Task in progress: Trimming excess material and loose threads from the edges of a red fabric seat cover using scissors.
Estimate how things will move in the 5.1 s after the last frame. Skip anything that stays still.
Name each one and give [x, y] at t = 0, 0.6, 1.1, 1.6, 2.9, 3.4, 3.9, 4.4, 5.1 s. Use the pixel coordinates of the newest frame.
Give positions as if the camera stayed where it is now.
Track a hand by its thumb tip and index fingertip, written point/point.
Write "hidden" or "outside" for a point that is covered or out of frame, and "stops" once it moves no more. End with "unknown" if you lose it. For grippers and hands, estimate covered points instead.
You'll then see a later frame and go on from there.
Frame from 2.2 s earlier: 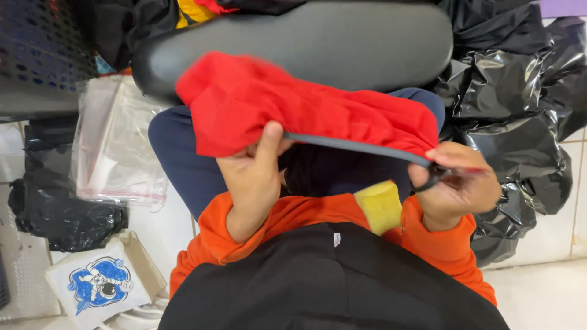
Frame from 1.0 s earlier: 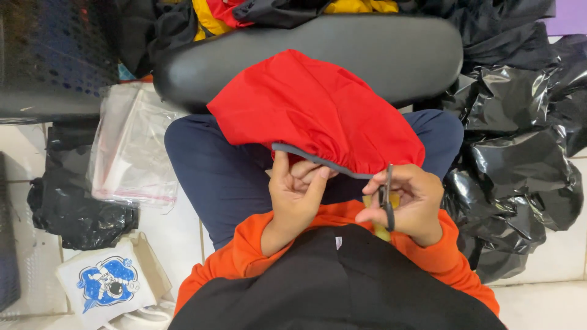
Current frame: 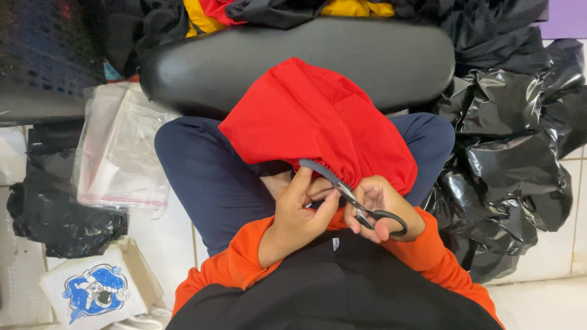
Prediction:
red fabric seat cover with grey trim: [316, 121] [316, 120] [316, 118] [379, 125] [394, 153] [397, 154] [389, 151] [376, 167] [378, 158]
black-handled scissors: [361, 209] [366, 213] [399, 194] [536, 205] [515, 186] [398, 203] [484, 187] [502, 167] [504, 166]
left hand: [335, 195]/[313, 146] [335, 196]/[312, 147] [319, 179]/[323, 155] [231, 135]/[214, 122] [308, 197]/[340, 203] [333, 213]/[331, 224] [304, 178]/[299, 165] [290, 189]/[301, 196] [290, 185]/[289, 155]
right hand: [388, 237]/[359, 211] [382, 249]/[362, 214] [368, 198]/[396, 184] [500, 198]/[535, 190] [488, 187]/[516, 179] [380, 219]/[408, 197] [466, 198]/[478, 181] [503, 170]/[497, 159] [504, 168]/[497, 157]

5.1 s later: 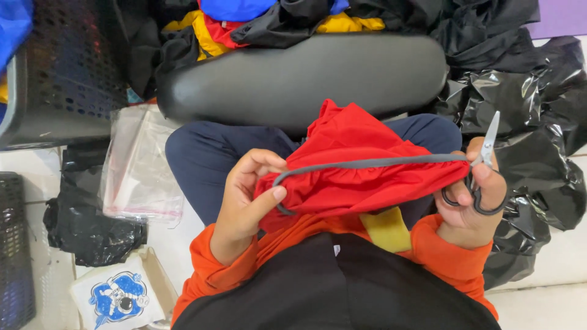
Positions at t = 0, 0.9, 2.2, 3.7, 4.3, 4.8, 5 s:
red fabric seat cover with grey trim: [360, 165] [355, 161] [356, 152] [302, 153] [308, 151] stops
black-handled scissors: [480, 167] [460, 166] [329, 208] [353, 222] [352, 199] [348, 233] [358, 219]
left hand: [281, 193]/[279, 165] [286, 142]/[295, 125] [323, 196]/[324, 193] [329, 204]/[285, 179] [326, 206]/[278, 175] [323, 198]/[273, 162] [321, 201]/[274, 164]
right hand: [480, 169]/[473, 158] [457, 159]/[458, 154] [321, 192]/[328, 197] [332, 221]/[350, 214] [340, 188]/[350, 188] [329, 222]/[345, 224] [331, 234]/[359, 214]

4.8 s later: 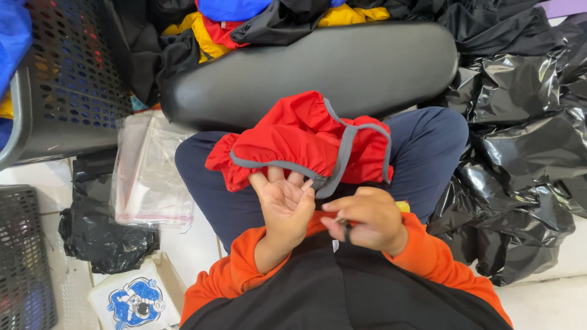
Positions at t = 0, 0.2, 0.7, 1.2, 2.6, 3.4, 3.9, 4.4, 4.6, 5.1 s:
red fabric seat cover with grey trim: [305, 145] [304, 145] [301, 148] [298, 148] [316, 151] [307, 145] [307, 143] [314, 143] [326, 147] [319, 162]
black-handled scissors: [345, 225] [355, 211] [340, 201] [340, 198] [375, 212] [398, 198] [400, 196] [409, 181] [401, 177] [395, 180]
left hand: [319, 190]/[267, 156] [318, 194]/[268, 158] [319, 194]/[265, 154] [320, 193]/[260, 153] [337, 222]/[319, 180] [321, 185]/[287, 148] [317, 186]/[282, 152] [337, 193]/[317, 152] [368, 210]/[360, 177] [343, 190]/[338, 178]
right hand: [326, 215]/[342, 217] [328, 226]/[356, 205] [326, 205]/[349, 196] [329, 195]/[350, 192] [349, 219]/[377, 201] [368, 202]/[395, 192] [371, 199]/[396, 191] [380, 189]/[405, 178] [373, 182]/[396, 172] [367, 187]/[395, 176]

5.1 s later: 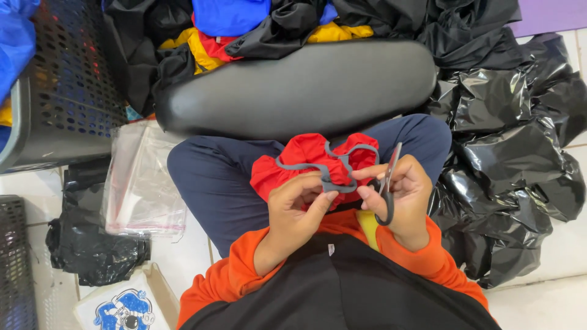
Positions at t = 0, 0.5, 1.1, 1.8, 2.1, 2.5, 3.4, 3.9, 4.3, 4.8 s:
black-handled scissors: [386, 183] [391, 187] [390, 178] [410, 186] [365, 212] [354, 198] [353, 199] [372, 203] [369, 201] [344, 203]
left hand: [338, 193]/[333, 182] [346, 193]/[328, 167] [352, 201]/[349, 179] [337, 193]/[341, 182] [339, 196]/[340, 183] [335, 192]/[331, 183] [337, 193]/[334, 187] [333, 192]/[329, 183] [307, 171]/[310, 164] [276, 160]/[279, 153]
right hand: [360, 190]/[386, 180] [362, 192]/[391, 181] [358, 173]/[395, 170] [371, 192]/[410, 183] [339, 226]/[368, 203] [338, 195]/[363, 191] [343, 193]/[361, 194] [344, 204]/[375, 197] [347, 208]/[369, 196] [320, 221]/[342, 199]

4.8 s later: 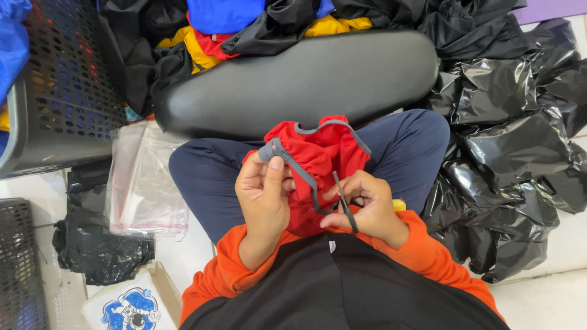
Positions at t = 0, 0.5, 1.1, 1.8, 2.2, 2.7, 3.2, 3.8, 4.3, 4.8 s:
red fabric seat cover with grey trim: [314, 165] [314, 163] [328, 147] [317, 153] [300, 155] [301, 154] [319, 153] [314, 153] [316, 161] [312, 162]
black-handled scissors: [344, 203] [368, 194] [383, 194] [353, 221] [379, 196] [370, 192] [372, 205] [333, 227] [363, 220] [358, 233]
left hand: [275, 161]/[279, 154] [268, 162]/[273, 152] [320, 175]/[277, 145] [327, 188]/[258, 147] [309, 182]/[238, 145] [298, 176]/[229, 142] [313, 185]/[282, 158] [328, 189]/[328, 180] [326, 209]/[312, 171] [323, 203]/[272, 147]
right hand: [321, 221]/[342, 199] [349, 176]/[369, 184] [376, 172]/[394, 192] [342, 209]/[358, 215] [356, 191]/[371, 192] [353, 178]/[368, 185] [360, 189]/[376, 197] [335, 224]/[339, 217] [344, 209]/[365, 213] [346, 212]/[363, 227]

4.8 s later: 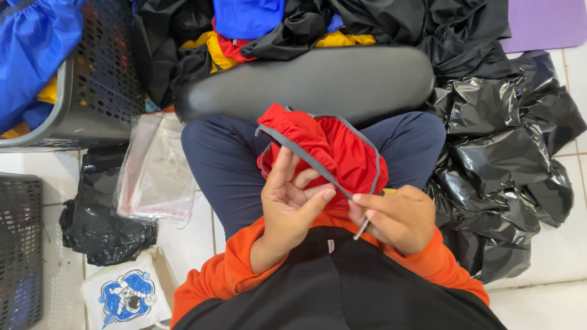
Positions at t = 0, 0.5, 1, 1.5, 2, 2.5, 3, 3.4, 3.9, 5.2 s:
red fabric seat cover with grey trim: [326, 154] [318, 158] [318, 159] [310, 153] [317, 159] [322, 156] [309, 151] [308, 157] [310, 162] [304, 158]
black-handled scissors: [365, 223] [379, 214] [371, 208] [376, 200] [416, 215] [369, 217] [367, 205] [372, 209] [385, 220] [360, 196]
left hand: [333, 193]/[289, 138] [330, 194]/[279, 139] [328, 199]/[274, 142] [303, 183]/[239, 139] [300, 180]/[240, 142] [347, 196]/[349, 189] [322, 186]/[330, 172] [319, 194]/[323, 174] [328, 201]/[303, 161] [319, 179]/[312, 167]
right hand: [354, 204]/[370, 215] [350, 210]/[379, 207] [345, 208]/[370, 199] [360, 183]/[376, 190] [386, 204]/[465, 225] [354, 216]/[365, 216] [351, 190]/[354, 183] [351, 205]/[351, 188] [366, 206]/[371, 202] [361, 179]/[359, 180]

